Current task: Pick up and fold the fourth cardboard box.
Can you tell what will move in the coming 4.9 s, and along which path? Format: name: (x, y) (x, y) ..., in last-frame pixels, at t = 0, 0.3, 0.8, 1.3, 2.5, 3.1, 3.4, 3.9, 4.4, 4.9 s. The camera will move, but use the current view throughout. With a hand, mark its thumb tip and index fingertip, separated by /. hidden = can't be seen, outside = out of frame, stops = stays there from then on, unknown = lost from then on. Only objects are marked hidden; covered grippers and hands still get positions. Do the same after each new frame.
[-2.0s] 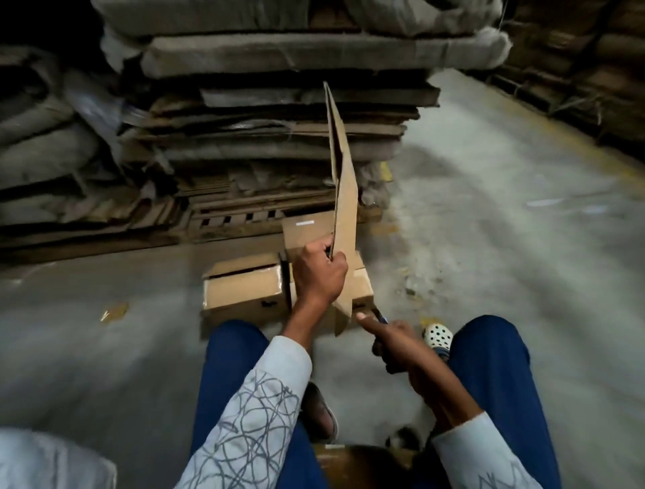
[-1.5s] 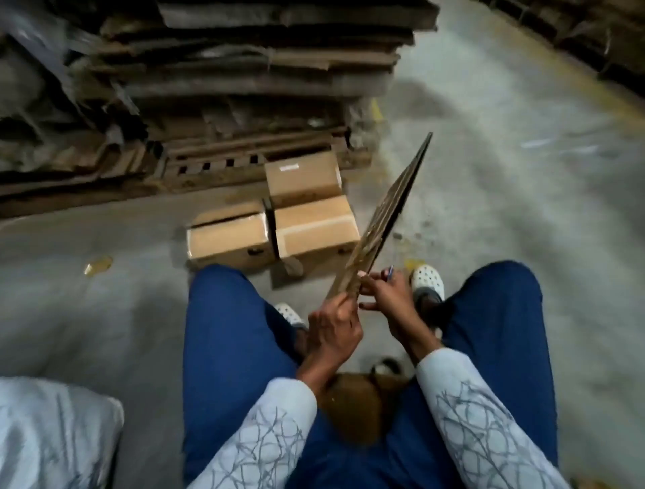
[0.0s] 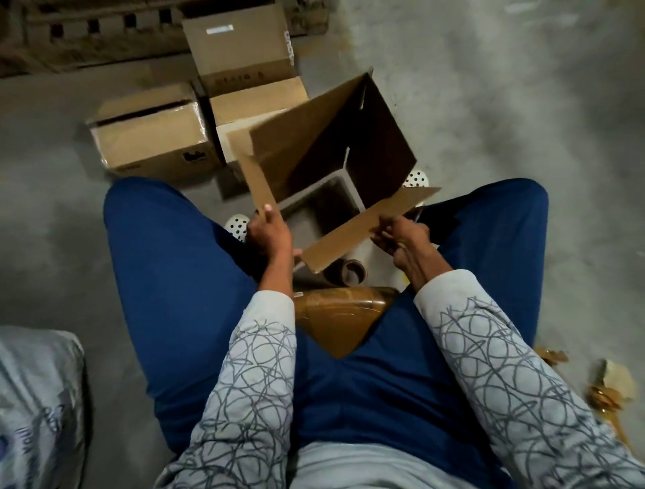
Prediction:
brown cardboard box: (328, 171) (318, 170) (313, 180) (313, 181) (326, 171) (330, 177) (329, 176) (336, 178) (337, 172) (337, 171)
small blue-handled knife: (417, 215) (411, 211) (401, 205) (400, 213) (366, 249) stops
left hand: (267, 206)/(272, 213) (253, 196)/(251, 202) (250, 200)/(250, 209) (257, 203)/(254, 209) (267, 207)/(269, 195) (259, 206)/(265, 212) (258, 203)/(264, 208) (296, 197)/(279, 188) (315, 217)/(278, 203) (316, 243)/(309, 211)
right hand: (377, 220)/(384, 219) (371, 218)/(378, 216) (414, 199)/(389, 208) (403, 216)/(388, 223) (368, 218)/(368, 204) (383, 194)/(409, 166) (343, 226)/(367, 198) (371, 258)/(363, 203) (342, 197)/(358, 175) (331, 133)/(322, 94)

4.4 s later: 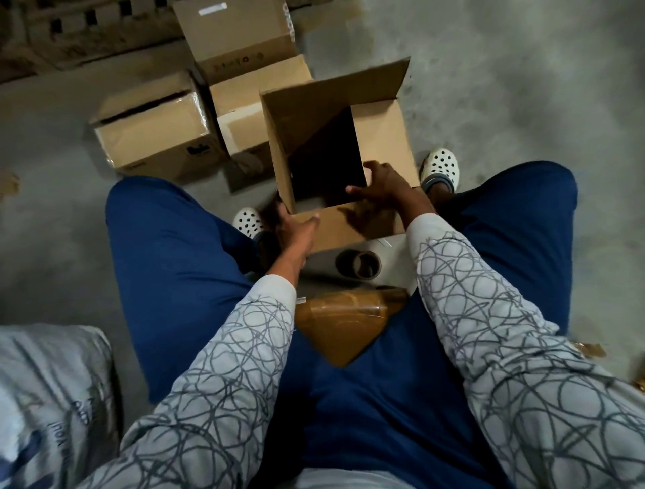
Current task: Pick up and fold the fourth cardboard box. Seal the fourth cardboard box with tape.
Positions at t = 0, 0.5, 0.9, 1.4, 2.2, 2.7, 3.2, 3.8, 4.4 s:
roll of brown packing tape: (366, 265) (366, 265) (366, 265) (366, 265) (366, 265) (366, 265) (363, 260) (368, 252) (350, 199)
left hand: (319, 215)/(279, 200) (322, 242)/(313, 206) (338, 255)/(317, 206) (329, 179)/(304, 182) (321, 190)/(323, 100) (337, 197)/(319, 164) (352, 259)/(346, 242) (358, 245)/(358, 238) (340, 244)/(336, 174)
right hand: (348, 190)/(366, 164) (333, 120)/(322, 75) (325, 134)/(327, 100) (359, 165)/(367, 152) (343, 217)/(341, 184) (352, 203)/(352, 204) (367, 253)/(379, 251) (375, 242)/(381, 240) (378, 216)/(374, 229)

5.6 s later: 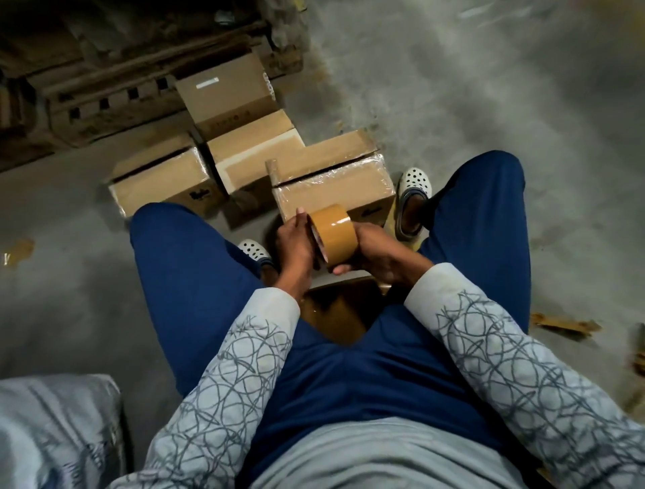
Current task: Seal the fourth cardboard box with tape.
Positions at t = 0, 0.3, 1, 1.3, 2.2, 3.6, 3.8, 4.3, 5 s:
roll of brown packing tape: (333, 235) (347, 213) (341, 221) (332, 212) (338, 188) (338, 199) (340, 200) (342, 198) (337, 203)
left hand: (301, 208)/(317, 220) (336, 209)/(331, 187) (355, 241)/(334, 183) (352, 233)/(330, 187) (331, 214)/(320, 181) (332, 223)/(318, 199) (332, 225)/(320, 200) (332, 222)/(321, 205) (312, 204)/(312, 200)
right hand: (333, 231)/(321, 240) (350, 218)/(340, 212) (344, 202)/(340, 208) (338, 210)/(330, 208) (338, 215)/(337, 199) (341, 221)/(338, 210) (342, 222)/(339, 215) (345, 221)/(339, 211) (345, 225)/(340, 209)

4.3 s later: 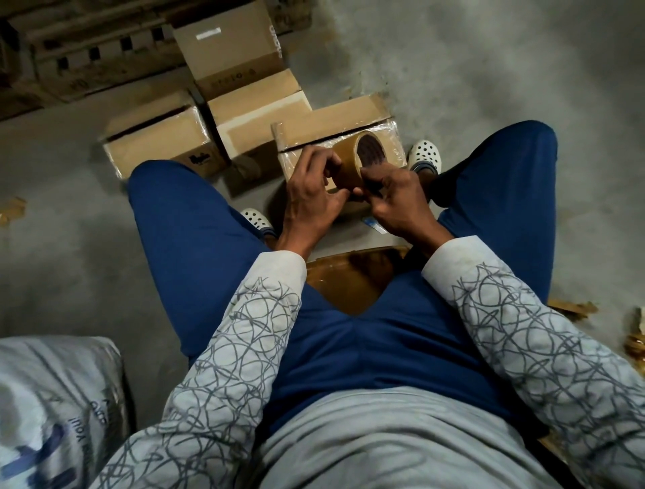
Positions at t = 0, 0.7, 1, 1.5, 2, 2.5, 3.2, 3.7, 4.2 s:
roll of brown packing tape: (359, 161) (352, 165) (348, 176) (351, 183) (335, 171) (310, 127) (305, 142) (312, 127) (378, 105)
left hand: (345, 187)/(334, 169) (326, 167)/(325, 162) (327, 184)/(326, 177) (352, 189)/(335, 185) (318, 172)/(311, 168) (274, 145)/(269, 147) (275, 165)/(263, 173) (311, 169)/(291, 150) (312, 171)/(295, 152)
right hand: (359, 187)/(353, 177) (359, 192)/(354, 174) (353, 198)/(348, 185) (357, 199)/(353, 180) (329, 194)/(335, 157) (319, 139)/(303, 131) (311, 148)/(301, 139) (331, 139)/(308, 132) (381, 115)/(358, 107)

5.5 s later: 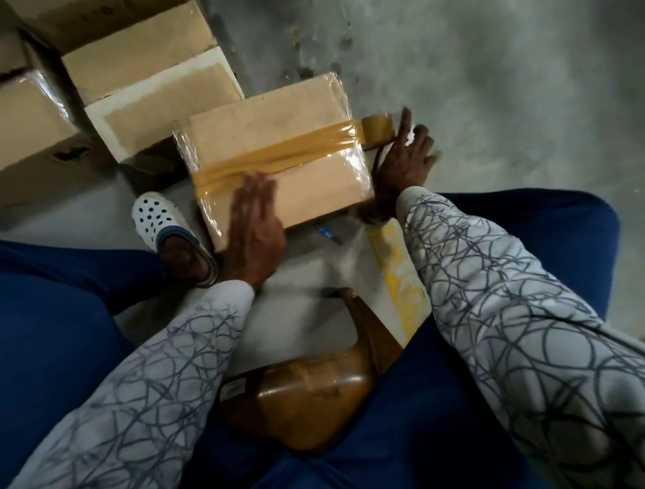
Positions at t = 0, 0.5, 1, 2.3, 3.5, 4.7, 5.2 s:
roll of brown packing tape: (376, 131) (382, 133) (382, 133) (382, 133) (383, 124) (409, 86) (394, 41)
small blue-handled knife: (329, 234) (329, 234) hidden (383, 163) (371, 134) (392, 151) (451, 111)
left hand: (272, 216)/(268, 178) (318, 246)/(322, 251) (316, 238)/(320, 243) (335, 195)/(322, 163) (389, 119)/(387, 113) (403, 81)/(400, 82) (401, 25)/(393, 39)
right hand: (387, 165)/(411, 114) (337, 241)/(341, 238) (330, 234)/(333, 226) (389, 171)/(394, 176) (378, 142)/(376, 149) (402, 157)/(401, 163) (422, 84)/(401, 106)

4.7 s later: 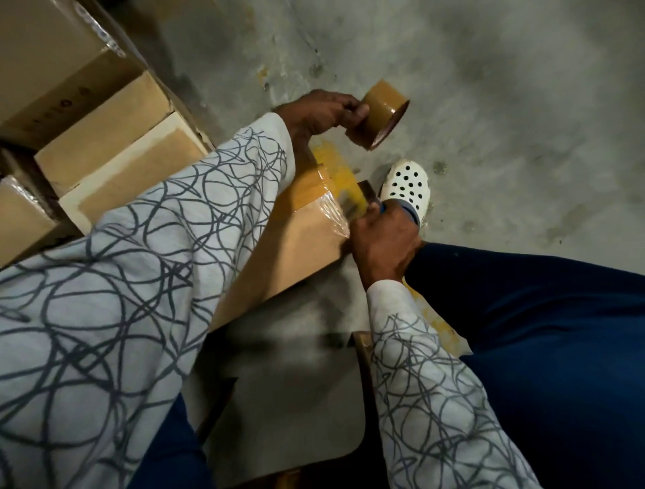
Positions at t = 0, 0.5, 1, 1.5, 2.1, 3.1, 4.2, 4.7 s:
roll of brown packing tape: (379, 115) (324, 84) (196, 328) (398, 253) (365, 229) outside (54, 403) (108, 339)
small blue-handled knife: (369, 195) (417, 154) (331, 267) (391, 154) (358, 132) (92, 374) (81, 362) (124, 319)
left hand: (366, 115)/(365, 114) (319, 71)/(322, 84) (247, 325)/(256, 320) (333, 229)/(341, 189) (313, 195)/(318, 169) (153, 460)/outside (75, 315)/(71, 318) (86, 218)/(84, 224)
right hand: (380, 203)/(382, 207) (368, 132)/(353, 158) (236, 317)/(299, 301) (390, 224)/(410, 173) (371, 196)/(382, 168) (163, 412)/(131, 419) (59, 443)/(88, 384) (76, 364)/(123, 348)

